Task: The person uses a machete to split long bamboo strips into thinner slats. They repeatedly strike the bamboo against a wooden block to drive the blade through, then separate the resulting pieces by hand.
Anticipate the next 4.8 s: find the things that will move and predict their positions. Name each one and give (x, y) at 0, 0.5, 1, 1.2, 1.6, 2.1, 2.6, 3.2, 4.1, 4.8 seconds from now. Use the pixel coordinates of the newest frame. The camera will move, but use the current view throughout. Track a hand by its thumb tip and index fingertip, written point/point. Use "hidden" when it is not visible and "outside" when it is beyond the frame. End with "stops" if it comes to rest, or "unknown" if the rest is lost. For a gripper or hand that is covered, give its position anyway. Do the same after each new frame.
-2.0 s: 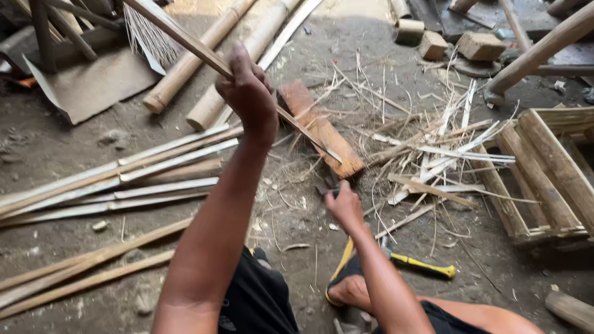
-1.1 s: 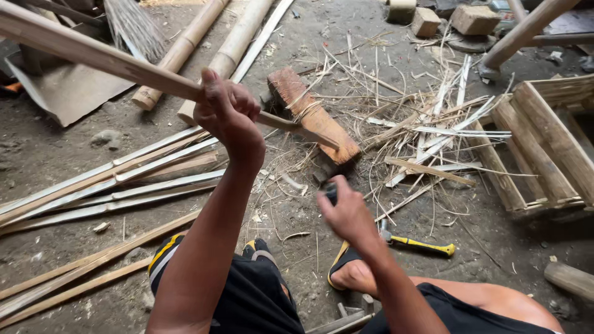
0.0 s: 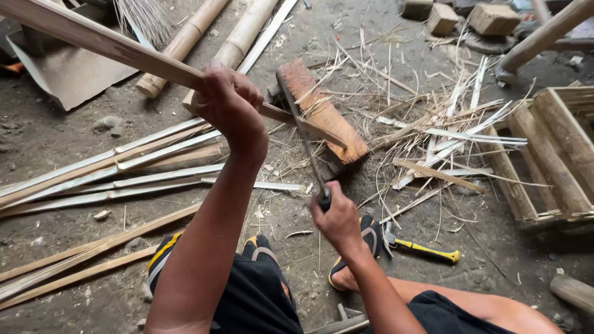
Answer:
machete with dark handle: (305, 144) (328, 139) (317, 151) (295, 149) (287, 145) (349, 168) (311, 166) (337, 152) (315, 116) (314, 130)
long tan bamboo slat: (213, 86) (221, 89) (222, 96) (216, 99) (200, 94) (190, 92) (215, 104) (199, 100) (268, 69) (239, 63)
left hand: (211, 67)/(233, 95) (233, 78)/(241, 108) (227, 80)/(234, 105) (216, 75)/(228, 103) (184, 69)/(206, 97) (171, 73)/(192, 100) (209, 79)/(229, 104) (183, 70)/(209, 98) (280, 66)/(285, 87) (246, 53)/(256, 76)
right hand: (318, 202)/(327, 199) (333, 198)/(343, 198) (312, 198)/(324, 192) (313, 201)/(323, 192) (316, 200)/(326, 192) (348, 190)/(354, 189) (303, 187)/(316, 180) (339, 186)/(349, 188) (323, 188)/(333, 184) (317, 177)/(329, 173)

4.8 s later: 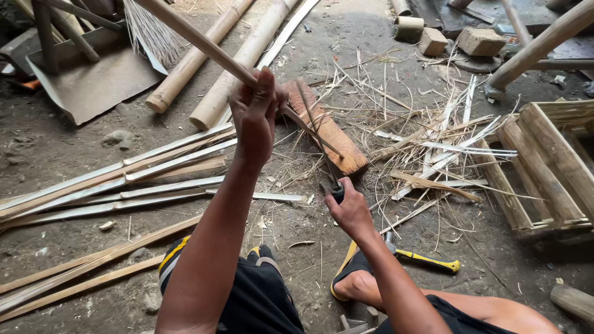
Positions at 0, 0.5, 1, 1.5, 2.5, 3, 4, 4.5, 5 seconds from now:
machete with dark handle: (320, 147) (325, 160) (355, 177) (307, 129) (346, 173) (261, 185) (194, 202) (217, 181) (286, 119)
long tan bamboo slat: (255, 85) (231, 88) (249, 84) (268, 94) (227, 100) (109, 160) (144, 215) stops
long bamboo strip with white inner face: hidden hidden hidden hidden hidden hidden hidden (124, 184) (229, 162)
left hand: (262, 76)/(270, 97) (227, 70)/(239, 95) (250, 74)/(261, 98) (275, 82)/(282, 102) (244, 92)/(244, 90) (115, 154)/(115, 151) (131, 214)/(121, 206) (165, 173)/(161, 175) (251, 147)/(255, 132)
right hand: (323, 191)/(334, 188) (326, 186)/(336, 180) (349, 202)/(360, 199) (317, 199)/(327, 194) (348, 203)/(358, 204) (274, 218)/(287, 210) (208, 234)/(220, 232) (221, 216)/(230, 218) (287, 163)/(293, 165)

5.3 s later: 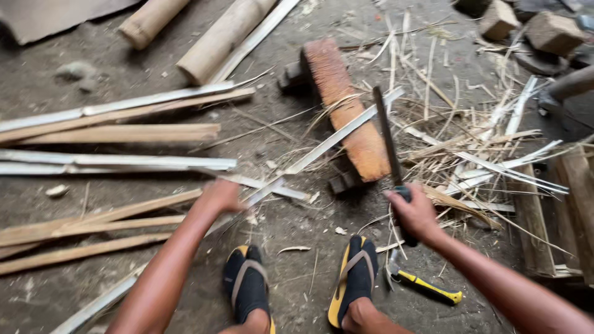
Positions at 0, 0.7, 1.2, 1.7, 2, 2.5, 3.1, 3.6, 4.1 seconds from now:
machete with dark handle: (390, 148) (391, 166) (379, 137) (340, 191) (355, 172) (353, 159) (312, 178) (357, 151) (440, 125)
long bamboo strip with white inner face: (265, 190) (331, 131) (368, 119) (352, 119) (353, 117) (361, 138) (356, 133) (350, 129) (351, 140)
left hand: (247, 211)/(236, 191) (258, 205)/(239, 173) (305, 161)/(304, 162) (304, 143)/(301, 146) (319, 174)/(310, 157) (294, 184)/(281, 195) (260, 186)/(250, 194) (228, 198)/(227, 200) (216, 208)/(214, 207)
right hand: (386, 192)/(394, 199) (379, 189)/(390, 189) (377, 192)/(391, 187) (374, 235)/(382, 218) (374, 222)/(385, 208) (363, 206)/(378, 200) (361, 213)/(366, 198) (398, 188)/(403, 176) (434, 172)/(447, 167)

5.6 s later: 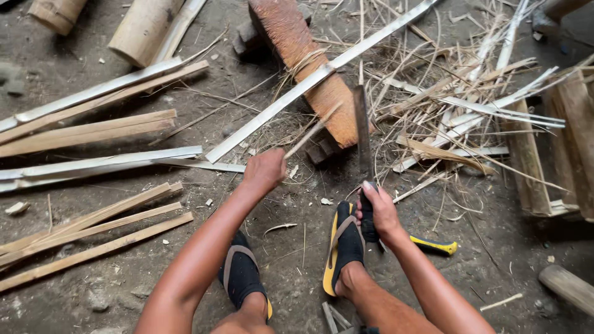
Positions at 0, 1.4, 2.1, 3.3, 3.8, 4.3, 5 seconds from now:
machete with dark handle: (364, 148) (358, 143) (368, 136) (402, 130) (370, 130) (335, 124) (319, 132)
long bamboo strip with white inner face: (327, 71) (327, 71) (327, 71) (357, 50) (378, 92) (347, 91) (323, 115)
bunch of thin bamboo shavings: (302, 139) (244, 177) (290, 153) (449, 67) hidden hidden hidden
left hand: (287, 158)/(279, 161) (246, 189)/(232, 147) (272, 176)/(274, 170) (268, 134)/(260, 136) (279, 175)/(272, 164) (243, 186)/(238, 187) (218, 189)/(216, 197)
right hand: (366, 188)/(361, 197) (360, 181)/(355, 190) (365, 175)/(358, 182) (394, 156)/(392, 167) (373, 177)/(388, 173) (340, 187)/(358, 180) (332, 196)/(348, 187)

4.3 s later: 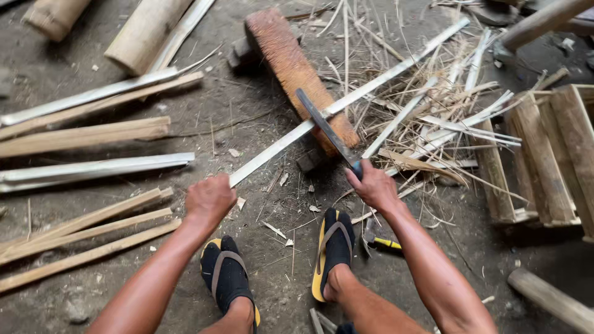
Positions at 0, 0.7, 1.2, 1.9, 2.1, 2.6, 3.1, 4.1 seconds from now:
machete with dark handle: (329, 133) (315, 140) (337, 142) (345, 131) (351, 123) (346, 133) (345, 128) (354, 125)
long bamboo strip with white inner face: (339, 105) (317, 126) (328, 133) (329, 130) (334, 122) (307, 137) (273, 151) (235, 164)
left hand: (241, 191)/(236, 192) (217, 194)/(215, 201) (200, 198)/(196, 201) (206, 201)/(199, 200) (218, 195)/(216, 196) (186, 203)/(177, 196) (222, 190)/(211, 188) (218, 186)/(211, 199)
right hand: (335, 191)/(350, 185) (328, 200)/(341, 191) (345, 181)/(358, 183) (375, 187)/(381, 171) (355, 182)/(367, 175) (372, 174)/(379, 164) (363, 194)/(367, 176) (370, 190)/(375, 172)

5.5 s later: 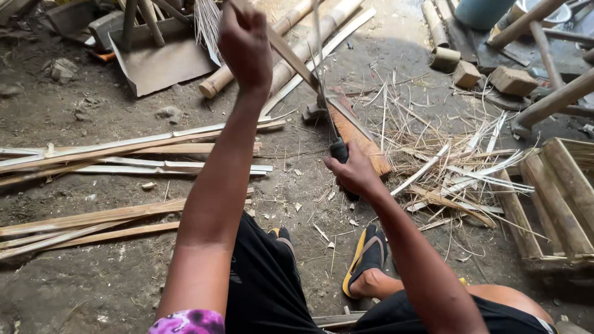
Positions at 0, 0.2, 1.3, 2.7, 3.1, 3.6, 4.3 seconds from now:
machete with dark handle: (322, 93) (299, 113) (304, 127) (294, 127) (285, 127) (308, 164) (358, 136)
long bamboo strip with white inner face: (278, 45) (254, 46) (272, 59) (267, 81) (250, 81) (260, 79) (346, 63)
left hand: (254, 12)/(247, 28) outside/(253, 12) (280, 34)/(286, 53) (269, 65)/(287, 79) (255, 58)/(268, 73) (263, 59)/(270, 86) (348, 11)/(352, 42)
right hand: (324, 165)/(337, 158) (314, 178)/(328, 169) (304, 191)/(314, 179) (296, 190)/(308, 181) (295, 190)/(303, 180) (307, 196)/(312, 184) (351, 179)/(361, 171)

